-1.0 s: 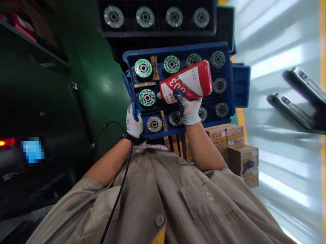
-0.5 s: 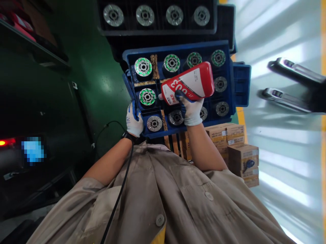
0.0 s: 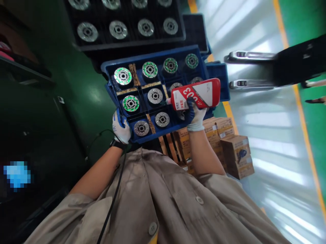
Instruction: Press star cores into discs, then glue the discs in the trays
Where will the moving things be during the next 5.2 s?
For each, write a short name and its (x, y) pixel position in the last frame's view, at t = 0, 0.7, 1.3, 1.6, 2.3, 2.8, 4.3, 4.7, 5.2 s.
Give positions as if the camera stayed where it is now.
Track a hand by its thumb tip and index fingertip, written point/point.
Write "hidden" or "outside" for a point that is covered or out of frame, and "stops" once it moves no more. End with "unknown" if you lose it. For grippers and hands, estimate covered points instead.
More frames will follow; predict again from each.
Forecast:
red and white glue bottle: (195, 96) (190, 86) (185, 85) (182, 85) (181, 80) hidden (193, 77) (193, 81) (206, 84)
right hand: (188, 97)/(198, 88) (180, 95)/(192, 83) (176, 94)/(186, 84) (175, 95)/(184, 84) (170, 87)/(180, 78) unknown

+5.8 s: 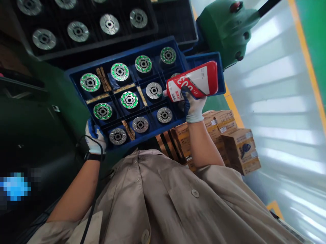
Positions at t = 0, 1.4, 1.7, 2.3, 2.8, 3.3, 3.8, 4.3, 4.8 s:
red and white glue bottle: (192, 82) (183, 78) (180, 76) (183, 70) (186, 69) (191, 69) (195, 73) (195, 79) (200, 80)
right hand: (182, 92)/(193, 83) (171, 87)/(184, 78) (170, 85)/(181, 75) (173, 80)/(184, 70) (176, 77)/(186, 70) (181, 79)/(193, 70) (185, 83)/(197, 74) (185, 88)/(195, 80) (193, 88)/(198, 81)

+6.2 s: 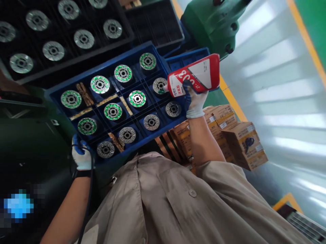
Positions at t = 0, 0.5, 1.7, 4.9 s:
red and white glue bottle: (194, 76) (191, 72) (194, 64) (136, 133)
left hand: (82, 141)/(77, 133) (83, 141)/(77, 133) (83, 143)/(75, 134) (92, 136)/(88, 129)
right hand: (184, 85)/(195, 76) (182, 81)/(192, 73) (182, 73)/(191, 68) (128, 145)/(139, 131)

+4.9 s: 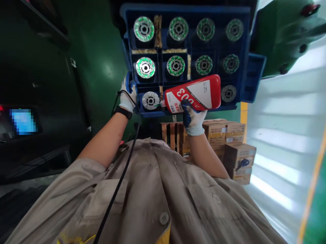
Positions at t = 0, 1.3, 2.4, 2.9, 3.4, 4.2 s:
red and white glue bottle: (193, 95) (187, 95) (182, 88) hidden hidden (190, 78)
left hand: (133, 83)/(129, 74) (138, 81)/(133, 72) stops
right hand: (180, 103)/(191, 96) (174, 106)/(185, 95) (169, 100)/(181, 89) unknown

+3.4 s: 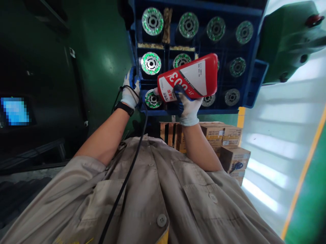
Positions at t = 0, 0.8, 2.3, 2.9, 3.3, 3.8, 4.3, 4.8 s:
red and white glue bottle: hidden (197, 77) (204, 90) (228, 100) (226, 101) (222, 100) (218, 97) (214, 91)
left hand: (142, 77)/(137, 67) (142, 77)/(137, 66) (138, 78)/(136, 66) (133, 78)/(132, 65) (135, 77)/(133, 65) (134, 77)/(132, 65) (135, 76)/(132, 65) (134, 79)/(131, 65)

